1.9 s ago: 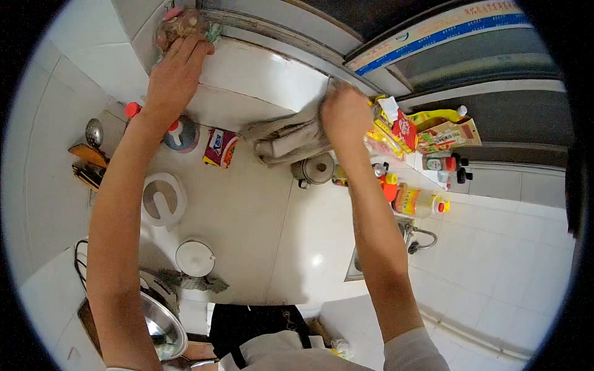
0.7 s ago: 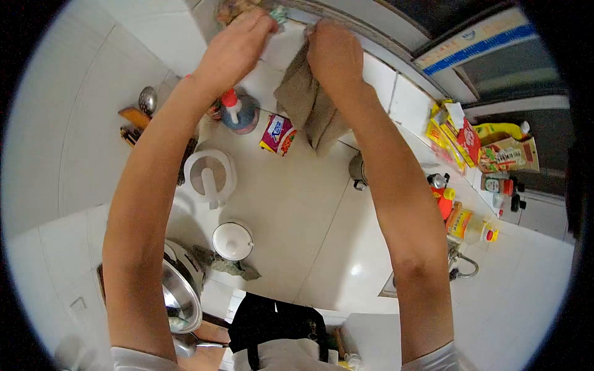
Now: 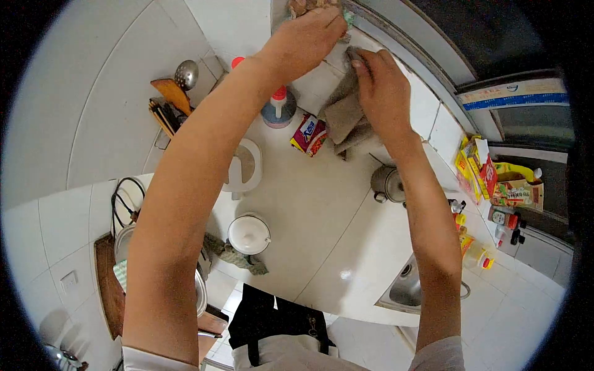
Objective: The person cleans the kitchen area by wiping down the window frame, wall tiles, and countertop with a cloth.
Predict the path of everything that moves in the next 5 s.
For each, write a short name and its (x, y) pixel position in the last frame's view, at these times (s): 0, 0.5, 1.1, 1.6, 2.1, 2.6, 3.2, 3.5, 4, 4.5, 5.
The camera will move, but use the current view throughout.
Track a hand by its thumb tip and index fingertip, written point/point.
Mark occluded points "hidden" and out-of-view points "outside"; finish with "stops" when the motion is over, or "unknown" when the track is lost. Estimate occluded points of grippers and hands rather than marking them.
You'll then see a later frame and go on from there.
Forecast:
gray-brown cleaning cloth: (346, 113) (371, 134) (394, 156) (333, 126) (383, 152) (361, 129) (398, 217) (378, 249) (349, 247) (314, 249) (310, 255)
large dark soy sauce bottle with red cap: (278, 106) (278, 106) (278, 106) (278, 106) (278, 106) (278, 106) (278, 106) (278, 106) (278, 106) (278, 106) (282, 122)
green, blue and white patterned cloth: (347, 18) (336, 18) (344, 20) (342, 19) (347, 18) (337, 17) (330, 20) (332, 28) (319, 32) stops
left hand: (323, 39)/(326, 28) (322, 36)/(341, 26) (326, 36)/(335, 29) (328, 33)/(339, 25) (324, 38)/(336, 31) (324, 35)/(338, 28) (345, 57)/(355, 40) (353, 57)/(370, 37) (315, 232)/(327, 227) (316, 250)/(313, 248) (311, 256)/(304, 254)
right hand: (356, 60)/(358, 56) (326, 67)/(334, 48) (429, 130)/(440, 121) (336, 79)/(334, 52) (423, 145)/(423, 116) (369, 78)/(369, 61) (383, 207)/(389, 194) (383, 238)/(372, 228) (356, 239)/(340, 231) (281, 129)/(293, 124) (285, 134)/(285, 137)

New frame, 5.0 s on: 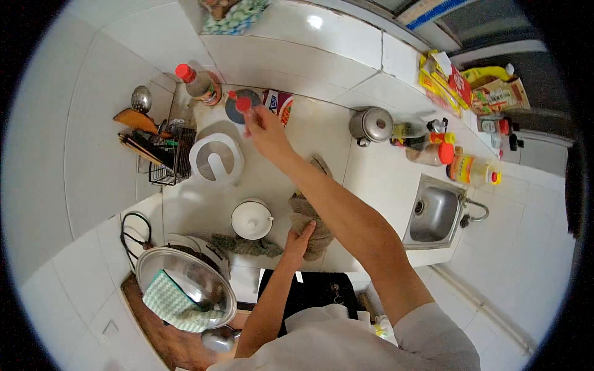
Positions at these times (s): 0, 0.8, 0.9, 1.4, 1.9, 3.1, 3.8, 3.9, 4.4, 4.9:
gray-brown cleaning cloth: (311, 218) (316, 216) (315, 216) (315, 216) (314, 202) (315, 201) (310, 213) stops
large dark soy sauce bottle with red cap: (242, 106) (392, 197) (387, 190) (344, 129) (343, 116) stops
orange-labeled bottle with red cap: (200, 85) (200, 85) (200, 85) (200, 85) (200, 85) (374, 180) (402, 164) stops
left hand: (314, 220)/(309, 221) (320, 232)/(305, 229) (316, 232)/(303, 229) (319, 233)/(313, 230) (312, 231)/(299, 217) (307, 228)/(300, 214) (303, 229)/(290, 215) (263, 213)/(249, 206) (222, 183)/(227, 184) (220, 191)/(226, 191)
right hand: (246, 115)/(248, 118) (402, 214)/(397, 216) (402, 207)/(395, 208) (360, 138)/(353, 143) (336, 147)/(338, 140) (382, 186)/(390, 176) (412, 163)/(415, 163) (409, 164)/(414, 161) (327, 167)/(328, 163) (279, 120)/(283, 123)

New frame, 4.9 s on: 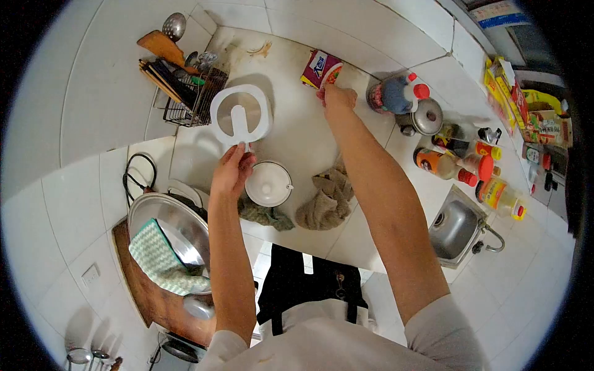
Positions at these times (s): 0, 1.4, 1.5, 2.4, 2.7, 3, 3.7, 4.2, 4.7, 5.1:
gray-brown cleaning cloth: (327, 198) (327, 198) (327, 198) (331, 119) (317, 118) (315, 75) (306, 71) (325, 89) (319, 93) (320, 94)
white plastic pitcher: (240, 115) (222, 135) stops
purple packet: (321, 70) (395, 191) stops
left hand: (240, 144)/(247, 146) (294, 212)/(282, 198) (328, 220)/(313, 202) (324, 138)/(314, 105) (294, 117)/(282, 98) (278, 77)/(265, 62) (302, 76)/(295, 56) (312, 100)/(318, 80) (312, 91)/(307, 78) (288, 86)/(295, 71)
right hand: (323, 84)/(326, 88) (384, 216)/(387, 212) (371, 207)/(378, 201) (358, 145)/(367, 141) (345, 132)/(351, 119) (361, 97)/(370, 77) (315, 77)/(322, 62) (329, 107)/(347, 94) (328, 111)/(341, 101) (342, 92)/(345, 79)

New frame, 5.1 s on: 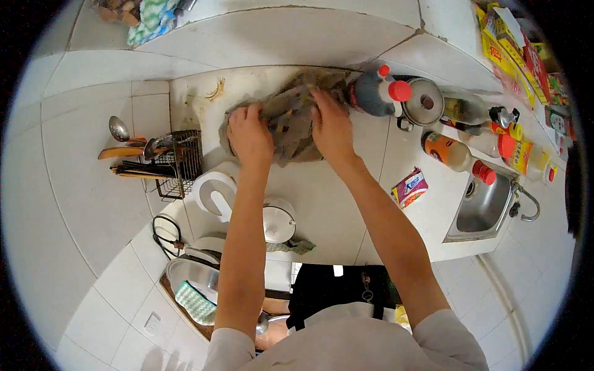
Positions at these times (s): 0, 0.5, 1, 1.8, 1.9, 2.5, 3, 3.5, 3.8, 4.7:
gray-brown cleaning cloth: (290, 121) (279, 118) (261, 122) (255, 107) (254, 109) (250, 102) (262, 100) (262, 102) (265, 103) (267, 100)
left hand: (255, 125)/(254, 106) (291, 147)/(273, 130) (188, 116)/(173, 114) (238, 114)/(212, 104) (239, 115)/(213, 106) (224, 93)/(206, 90) (225, 91)/(210, 96) stops
right hand: (312, 109)/(312, 92) (274, 120)/(271, 105) (312, 129)/(315, 111) (276, 93)/(299, 71) (274, 99)/(288, 74) (267, 113)/(271, 86) (286, 86)/(318, 70) (287, 89)/(318, 74) (287, 110)/(320, 91) (284, 108)/(315, 86)

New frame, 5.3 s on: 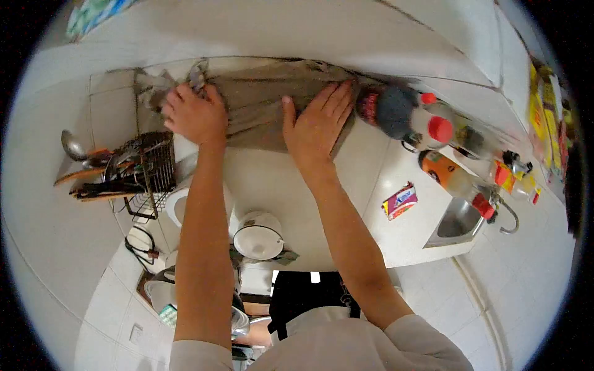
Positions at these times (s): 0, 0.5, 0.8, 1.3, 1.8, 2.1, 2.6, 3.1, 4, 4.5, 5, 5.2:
gray-brown cleaning cloth: (255, 104) (249, 104) (253, 102) (257, 102) (252, 101) (235, 98) (212, 93) (226, 94) (200, 113) (211, 113) (176, 118) (182, 121)
left hand: (205, 88)/(185, 90) (203, 90)/(184, 95) (206, 88)/(186, 92) (204, 87)/(184, 90) (205, 88)/(184, 91) (203, 94)/(186, 94) (193, 95)/(179, 96) (196, 92)/(182, 94) (258, 139)/(213, 136) (266, 139)/(224, 133) (228, 124)/(198, 134) (236, 131)/(207, 136)
right hand: (288, 98)/(333, 83) (281, 87)/(324, 77) (279, 103)/(319, 85) (298, 93)/(329, 80) (283, 94)/(311, 75) (254, 103)/(253, 79) (232, 98)/(224, 77) (247, 101)/(263, 71) (210, 108)/(191, 88) (225, 100)/(207, 80) (163, 100)/(145, 88) (163, 101)/(149, 84)

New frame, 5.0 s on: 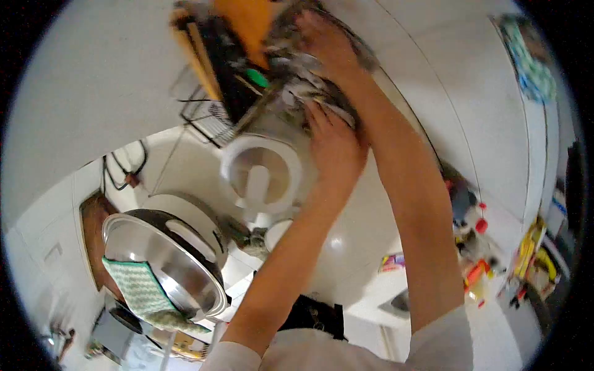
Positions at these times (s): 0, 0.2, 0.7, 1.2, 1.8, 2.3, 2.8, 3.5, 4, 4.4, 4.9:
gray-brown cleaning cloth: (306, 72) (315, 81) (364, 132) (329, 88) (341, 110) (370, 158) (364, 144) (366, 158) (367, 158) (362, 144) (374, 158)
left hand: (358, 123)/(322, 105) (356, 134)/(325, 113) (372, 187)/(368, 168) (360, 142)/(347, 122) (360, 164)/(350, 151) (368, 206)/(363, 192) (367, 195)/(362, 180) (366, 208)/(361, 197) (364, 208)/(359, 194) (367, 197)/(362, 180) (365, 200)/(360, 185)
right hand: (297, 45)/(293, 20) (312, 49)/(313, 23) (377, 114)/(376, 90) (337, 62)/(335, 39) (330, 67)/(333, 48) (384, 136)/(398, 118) (371, 109)/(380, 88) (378, 145)/(387, 117) (384, 138)/(400, 118) (376, 123)/(389, 104) (386, 150)/(399, 130)

